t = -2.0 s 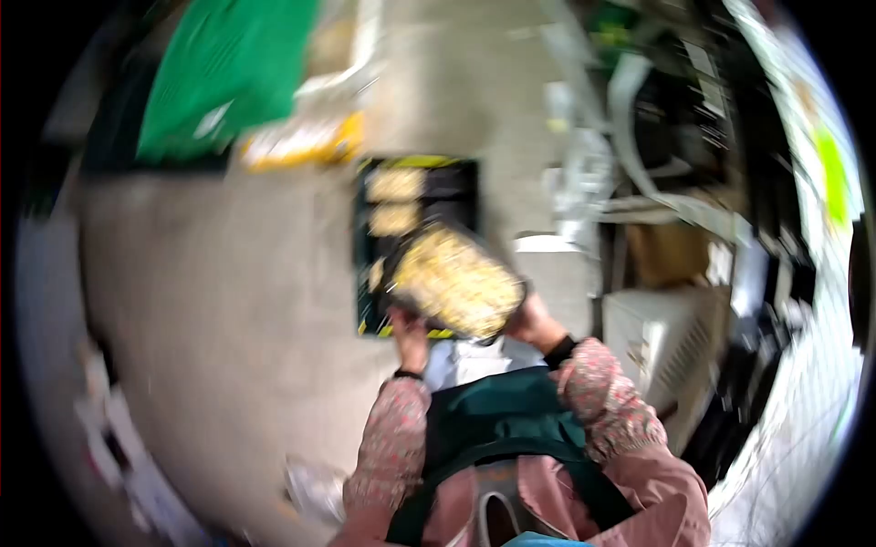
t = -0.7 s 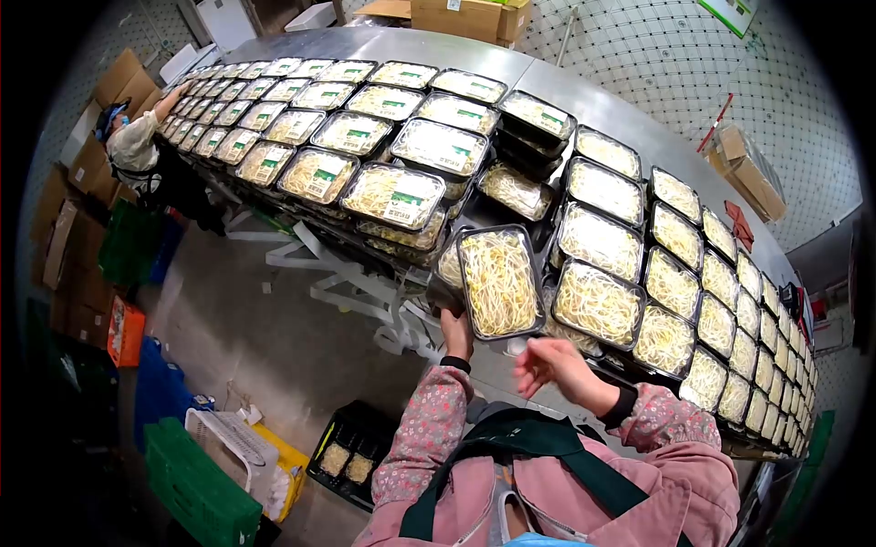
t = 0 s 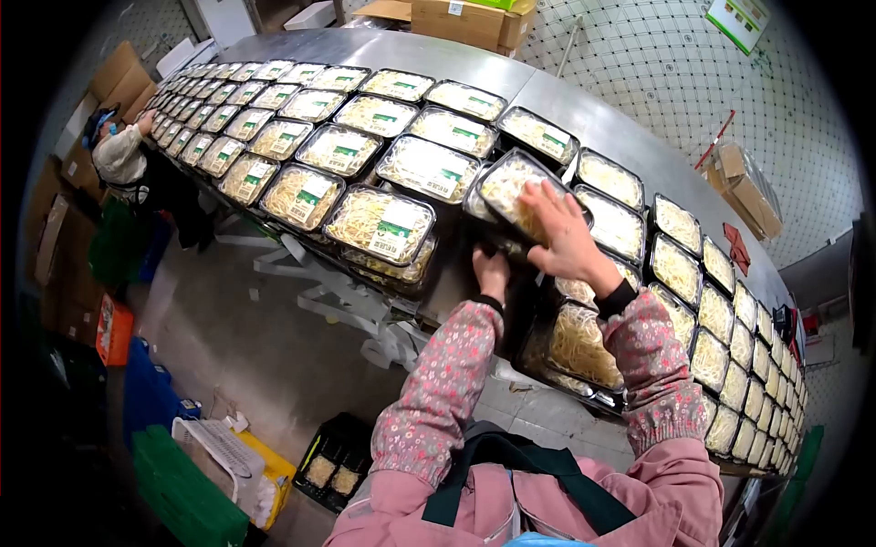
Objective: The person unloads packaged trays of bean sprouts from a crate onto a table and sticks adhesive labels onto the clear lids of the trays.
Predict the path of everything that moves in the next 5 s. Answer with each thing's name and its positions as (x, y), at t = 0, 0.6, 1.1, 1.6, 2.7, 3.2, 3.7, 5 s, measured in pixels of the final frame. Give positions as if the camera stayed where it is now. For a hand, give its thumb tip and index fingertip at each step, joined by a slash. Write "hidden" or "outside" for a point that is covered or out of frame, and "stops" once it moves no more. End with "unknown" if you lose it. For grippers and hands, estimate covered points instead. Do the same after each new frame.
stack of bean sprout trays: (527, 196) (516, 180) stops
stack of bean sprout trays: hidden hidden (435, 369) (359, 510) (362, 511) (379, 503) (364, 518) (385, 507)
black tray of bean sprouts: hidden hidden hidden (376, 472) (376, 472) (371, 478) (354, 489) (356, 496)
left hand: (499, 245)/(496, 235) (460, 323)/(456, 315) (428, 414)/(428, 406) (377, 520)/(388, 509) (384, 527)/(382, 510) (394, 514)/(395, 511) (372, 509)/(375, 517) (394, 512)/(393, 513)
right hand: (537, 249)/(525, 196) (535, 249)/(512, 229) (460, 344)/(444, 337) (378, 495)/(369, 493) (380, 511)/(374, 512) (385, 485)/(361, 476) (388, 484)/(364, 480) (347, 489)/(346, 485)

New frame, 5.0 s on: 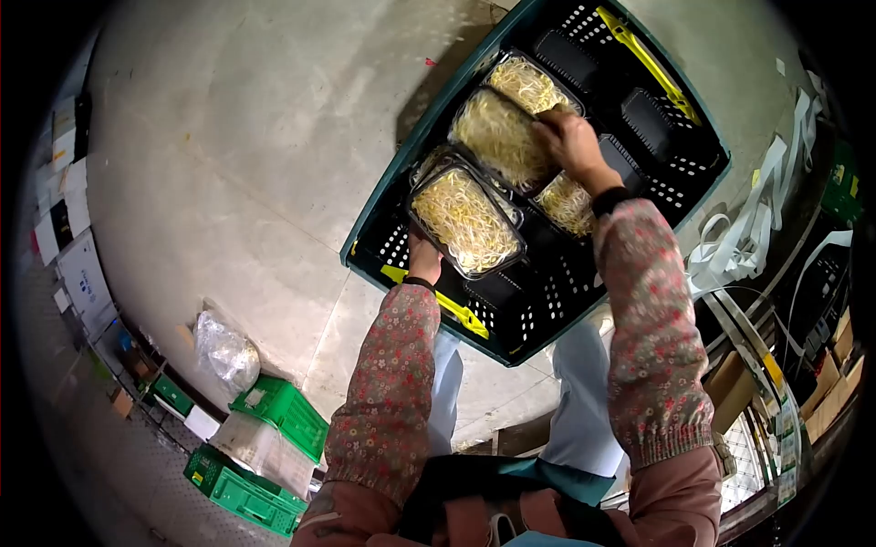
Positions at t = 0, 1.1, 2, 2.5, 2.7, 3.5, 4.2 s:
stack of bean sprout trays: (465, 219) hidden (745, 539) outside stops
black tray of bean sprouts: (619, 161) hidden hidden hidden hidden (604, 160) (537, 199)

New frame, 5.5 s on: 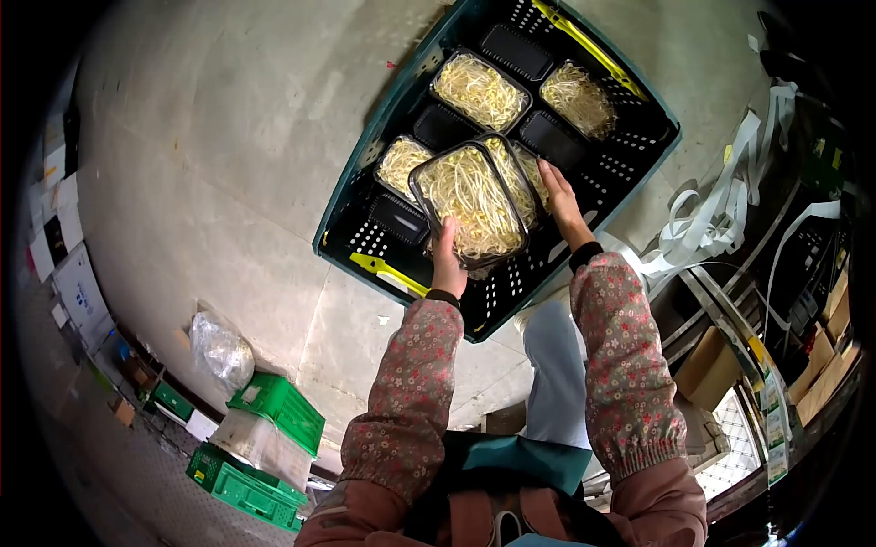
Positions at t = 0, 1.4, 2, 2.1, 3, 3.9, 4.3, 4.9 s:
stack of bean sprout trays: (468, 202) hidden outside stops

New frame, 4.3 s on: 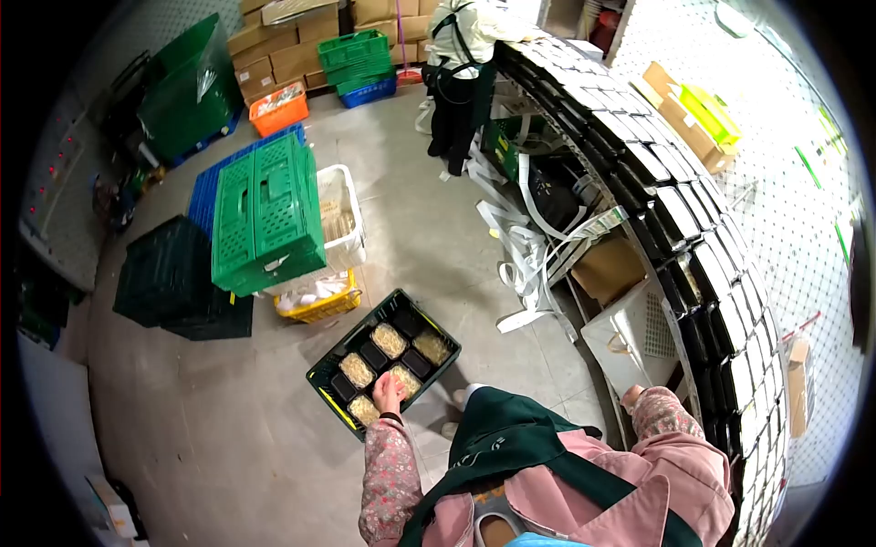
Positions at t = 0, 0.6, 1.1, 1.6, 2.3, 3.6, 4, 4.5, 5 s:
strip of adhesive labels: hidden hidden hidden hidden hidden (638, 203) (618, 215) (637, 204) (664, 196)
green and white label: hidden hidden hidden hidden hidden hidden hidden (624, 216) (654, 208)
left hand: (390, 378)/(388, 374) (423, 360)/(430, 363) (475, 312)/(484, 331) (523, 195)/(517, 196) (735, 142)/(737, 133) (611, 193)/(603, 182) (614, 209)/(610, 213) (631, 206)/(626, 212) (659, 206)/(658, 203)
right hand: (621, 399)/(624, 401) (572, 366)/(571, 360) (608, 334)/(606, 330) (610, 405)/(608, 407) (611, 402)/(609, 402) (619, 315)/(611, 316) (623, 347)/(616, 348) (640, 256)/(636, 256) (677, 199)/(677, 198)

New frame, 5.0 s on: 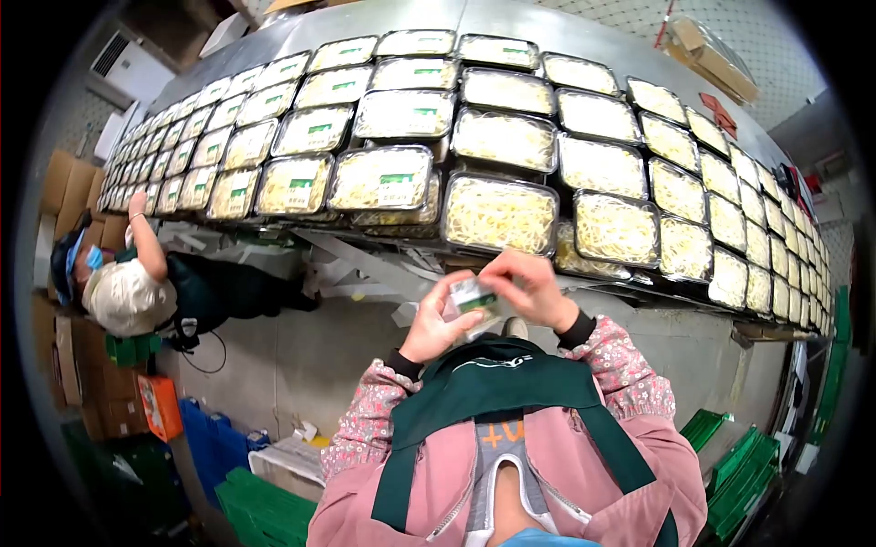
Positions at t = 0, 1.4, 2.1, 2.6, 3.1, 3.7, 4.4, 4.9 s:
strip of adhesive labels: (472, 301) (526, 280) (618, 333) (549, 235) (561, 188) (608, 154) (628, 138) (651, 173)
green and white label: (472, 295) (521, 223) stops
green and white label: hidden (540, 273) (536, 136) (528, 146) stops
green and white label: hidden hidden (620, 331) (554, 190) (547, 77) (533, 95) stops
green and white label: hidden hidden hidden hidden (550, 171) (596, 137) (602, 77) (601, 77)
green and white label: hidden hidden hidden hidden hidden hidden (612, 121) (642, 156)
left hand: (480, 315)/(470, 283) (529, 291)/(525, 279) (595, 369)/(608, 346) (557, 231)/(554, 206) (574, 204)/(571, 195) (624, 145)/(600, 122) (646, 159)/(641, 159) (665, 166)/(648, 147)
right hand: (496, 273)/(494, 269) (545, 283)/(548, 270) (543, 126)/(544, 129) (579, 172)/(567, 160) (557, 67)/(556, 68) (620, 119)/(613, 111) (609, 69)/(617, 59) (665, 130)/(662, 129)

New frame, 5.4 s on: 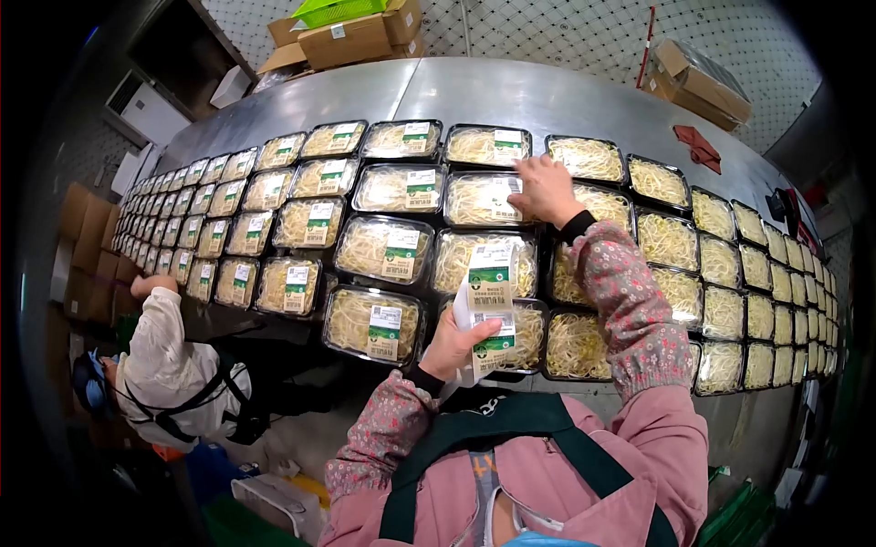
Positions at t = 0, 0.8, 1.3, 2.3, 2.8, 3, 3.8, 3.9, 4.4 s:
strip of adhesive labels: (490, 301) (518, 386) (489, 372) (504, 455) (595, 449) (613, 439) (583, 427) stops
green and white label: (490, 276) (522, 247) (503, 264) stops
green and white label: hidden (530, 369) (496, 332) (511, 343) stops
green and white label: hidden hidden hidden (504, 435) (601, 434) (639, 382) (617, 353) (615, 351) (649, 386)
left hand: (498, 323)/(500, 302) (509, 408)/(511, 389) (490, 393)/(490, 375) (517, 486)/(514, 465) (594, 471)/(592, 440) (605, 474)/(607, 452) (591, 447)/(589, 428) (590, 435)/(588, 418) (562, 401)/(566, 387)
right hand: (513, 196)/(519, 163) (529, 237)/(530, 240) (507, 332)/(504, 306) (531, 418)/(536, 388) (622, 426)/(622, 421) (653, 373)/(652, 368) (631, 340)/(634, 334) (622, 350)/(630, 333) (627, 461)/(625, 458)

